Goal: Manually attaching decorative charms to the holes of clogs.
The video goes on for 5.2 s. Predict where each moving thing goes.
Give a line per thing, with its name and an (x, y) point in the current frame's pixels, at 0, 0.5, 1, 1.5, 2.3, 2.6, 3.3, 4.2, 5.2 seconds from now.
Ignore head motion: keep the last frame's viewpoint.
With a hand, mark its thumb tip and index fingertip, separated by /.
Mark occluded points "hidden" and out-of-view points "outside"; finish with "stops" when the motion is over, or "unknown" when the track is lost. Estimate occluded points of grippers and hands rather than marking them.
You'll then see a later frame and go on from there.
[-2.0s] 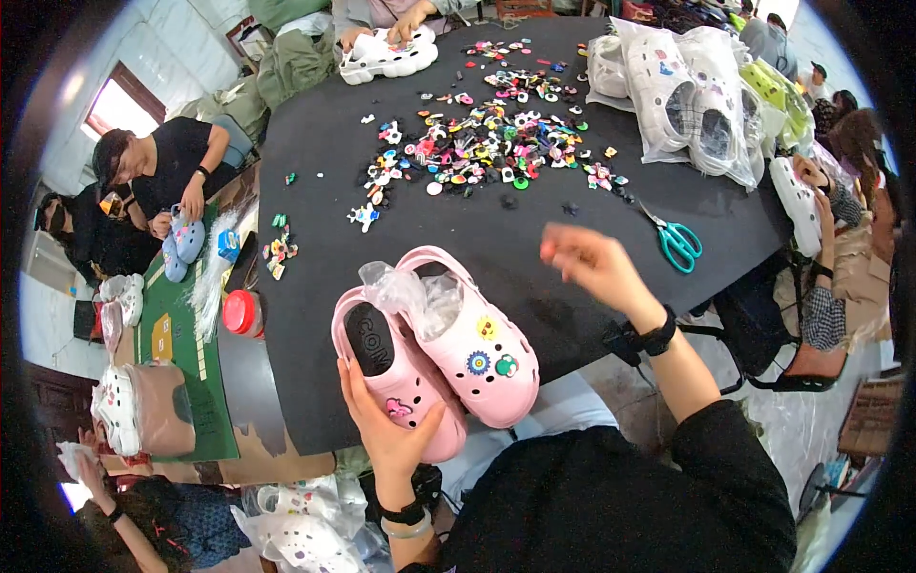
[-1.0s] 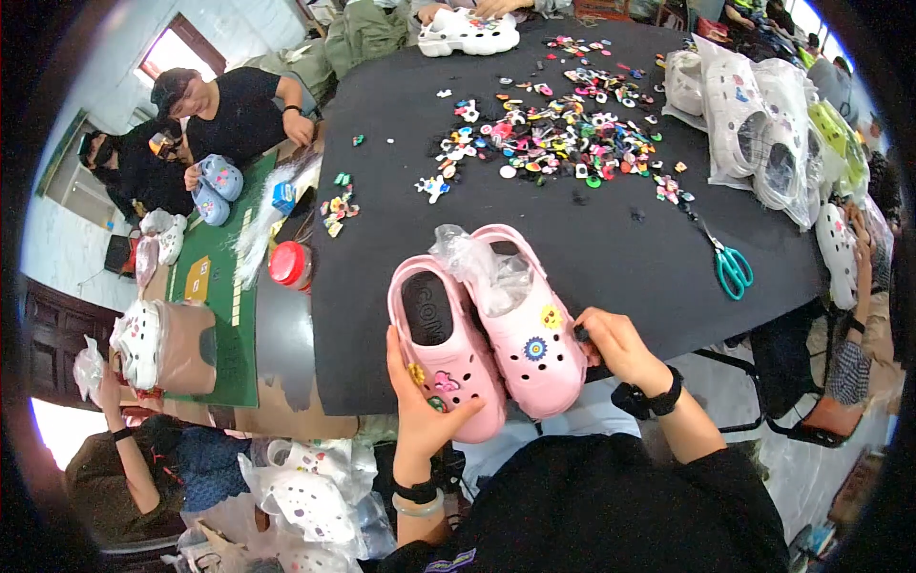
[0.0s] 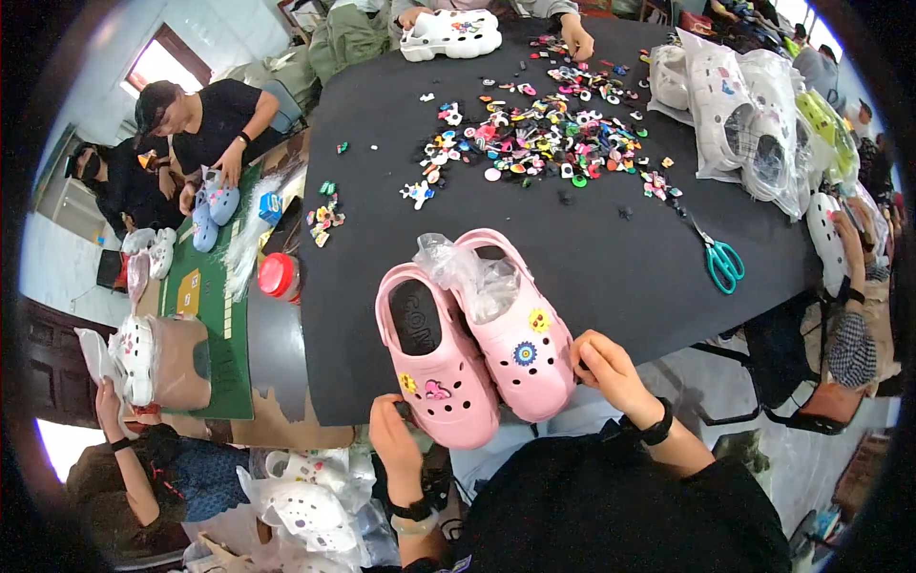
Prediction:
round green and white charm: (402, 410) (498, 440) (579, 272) hidden hidden hidden hidden hidden hidden
blue flower charm: (524, 354) (524, 354) (524, 354) (524, 354) (527, 345) (531, 378) (590, 260) hidden hidden
pink butterfly charm: (437, 390) (437, 390) (437, 390) (437, 390) (430, 390) (415, 406) hidden (593, 307) hidden
left hand: (386, 405)/(400, 402) (507, 448)/(487, 438) (451, 410)/(426, 394) (461, 392)/(414, 387) (423, 390)/(418, 388) (396, 404)/(407, 403) (443, 417)/(435, 419) (417, 376)/(394, 372) (389, 365)/(394, 373)
right hand: (581, 344)/(575, 365) (523, 446)/(506, 445) (584, 286)/(587, 276) (529, 365)/(544, 313) (528, 340)/(535, 342) (531, 365)/(513, 361) (588, 234)/(591, 238) (590, 314)/(587, 294) (525, 320)/(531, 307)

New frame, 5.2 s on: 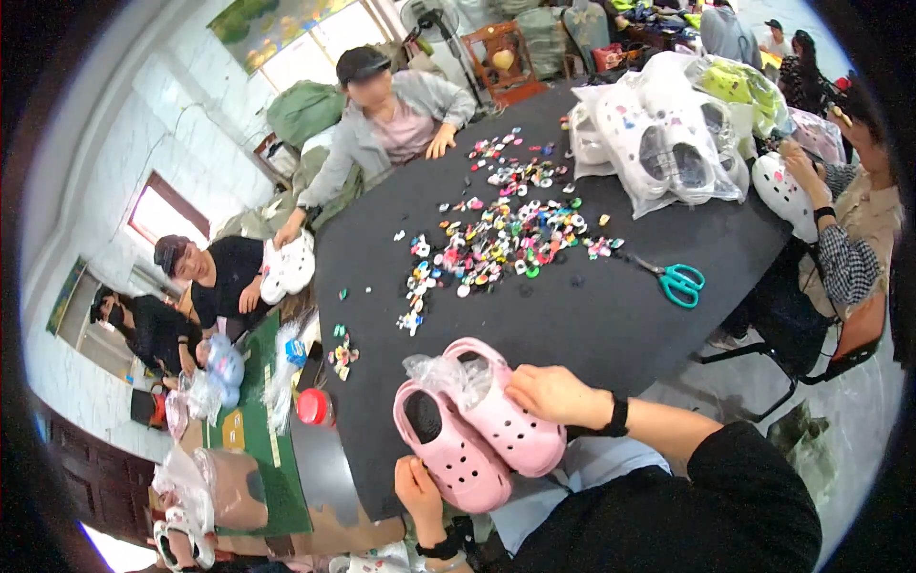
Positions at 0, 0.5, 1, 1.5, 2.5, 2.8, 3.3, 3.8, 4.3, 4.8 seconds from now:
yellow sun charm: hidden hidden (508, 387) hidden hidden (501, 473) (522, 448) (524, 443) (510, 448) (517, 427)
left hand: (414, 463)/(420, 469) (415, 464)/(412, 467) (427, 461)/(424, 460) (458, 482)/(455, 475) (482, 484)/(474, 472) (479, 480)/(475, 478) (426, 484)/(424, 482) (435, 475)/(426, 466) (427, 475)/(418, 454) (428, 457)/(422, 446)
right hand: (509, 401)/(513, 390) (496, 400)/(496, 394) (509, 378)/(500, 389) (481, 458)/(475, 468) (491, 487)/(479, 475) (509, 483)/(491, 469) (520, 455)/(513, 443) (521, 448)/(514, 438) (511, 453)/(503, 445) (507, 448)/(503, 439)

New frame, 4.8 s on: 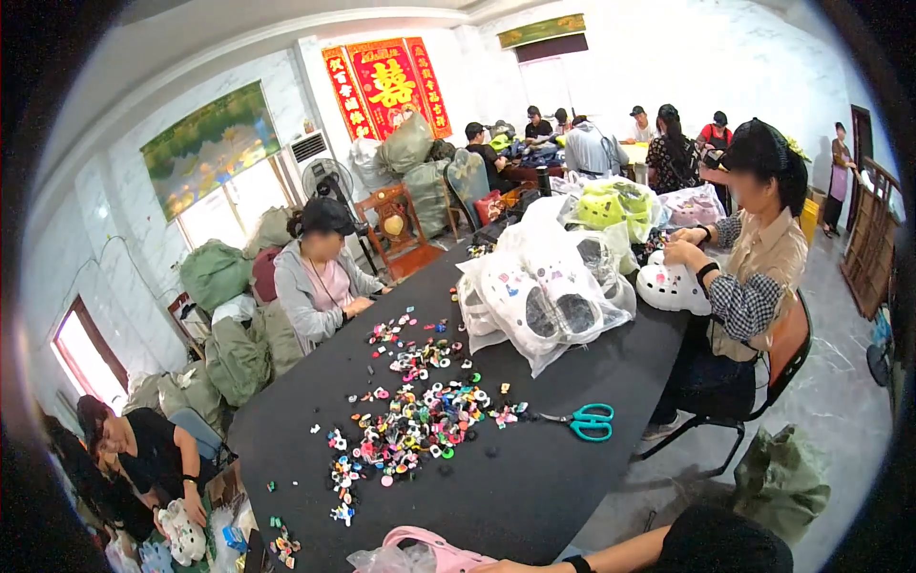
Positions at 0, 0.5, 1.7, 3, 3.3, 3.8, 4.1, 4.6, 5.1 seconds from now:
yellow sun charm: outside (476, 570) outside stops
green dinosaur charm: hidden hidden hidden hidden (444, 448) outside stops
right hand: outside outside/(468, 562) outside/(443, 566) (449, 436)/(445, 433) (453, 451)/(451, 447) outside outside outside outside

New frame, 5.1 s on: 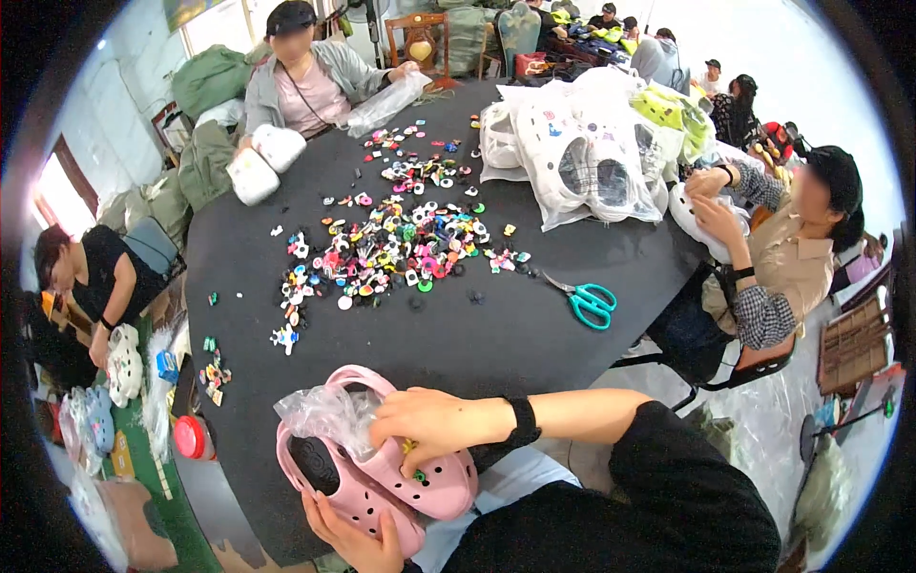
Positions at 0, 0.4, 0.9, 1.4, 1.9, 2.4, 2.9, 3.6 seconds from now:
right hand: (414, 472)/(386, 445) (425, 431)/(398, 402) (515, 268)/(516, 249) (471, 251)/(461, 245) (427, 247)/(423, 229) (418, 241)/(412, 229) (409, 241)/(402, 221) (383, 303)/(378, 299)

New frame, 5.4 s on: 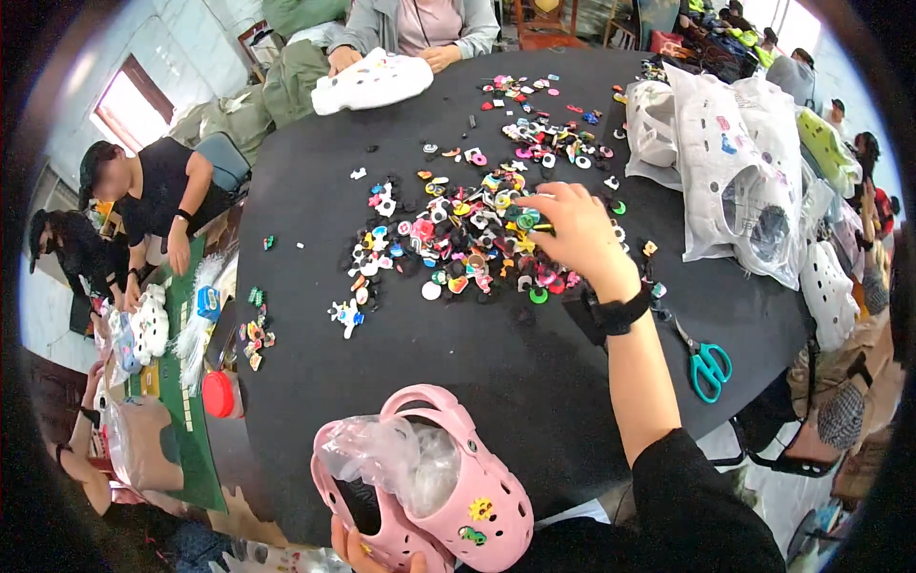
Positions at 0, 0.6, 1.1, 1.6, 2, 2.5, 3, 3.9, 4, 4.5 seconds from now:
pink and yellow charm: hidden hidden (464, 259) (406, 563) (412, 569) (386, 541) (389, 549) hidden hidden hidden
left hand: (421, 551)/(346, 521) (410, 550)/(338, 524) (416, 548)/(348, 521) (404, 549)/(334, 524) (417, 572)/(391, 556) (387, 538)/(370, 534) (393, 545)/(379, 543) (382, 544)/(376, 543) stops
right hand: (540, 226)/(525, 203) (523, 271)/(513, 277) (480, 259)/(480, 248) (430, 559)/(412, 564) outside (495, 255)/(492, 207) (523, 259)/(542, 203) (490, 249)/(487, 212) (480, 247)/(479, 208) (520, 209)/(517, 187)

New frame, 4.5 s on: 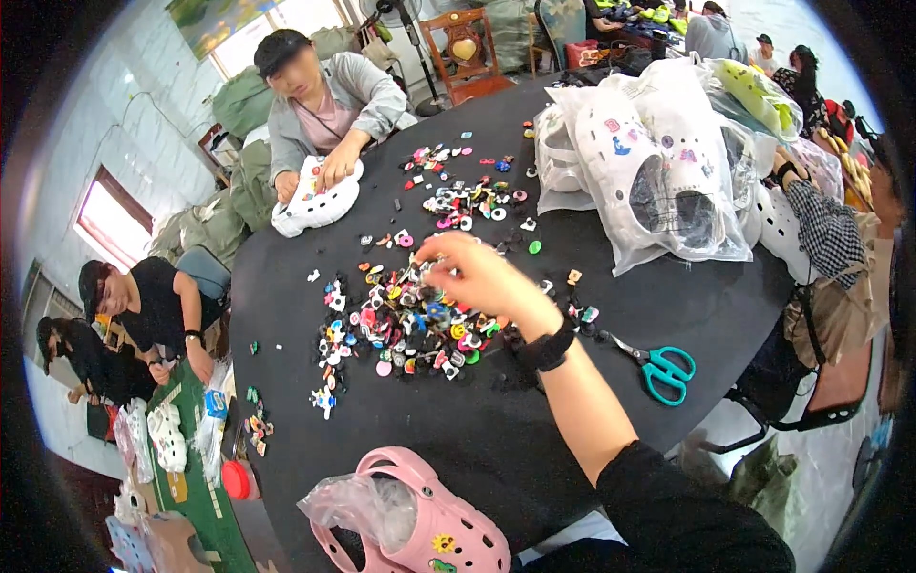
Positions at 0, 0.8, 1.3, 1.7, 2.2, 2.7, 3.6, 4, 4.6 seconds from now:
pink and yellow charm: hidden hidden hidden outside outside outside outside (449, 472) hidden
turquoise charm: hidden hidden hidden hidden (420, 272) (337, 545) outside outside outside
right hand: (429, 281)/(423, 262) (464, 320)/(453, 319) (444, 322)/(441, 306) (459, 299)/(458, 289) (433, 275)/(430, 261) (355, 537)/(328, 526) outside (468, 487)/(458, 478) (548, 445)/(535, 415)

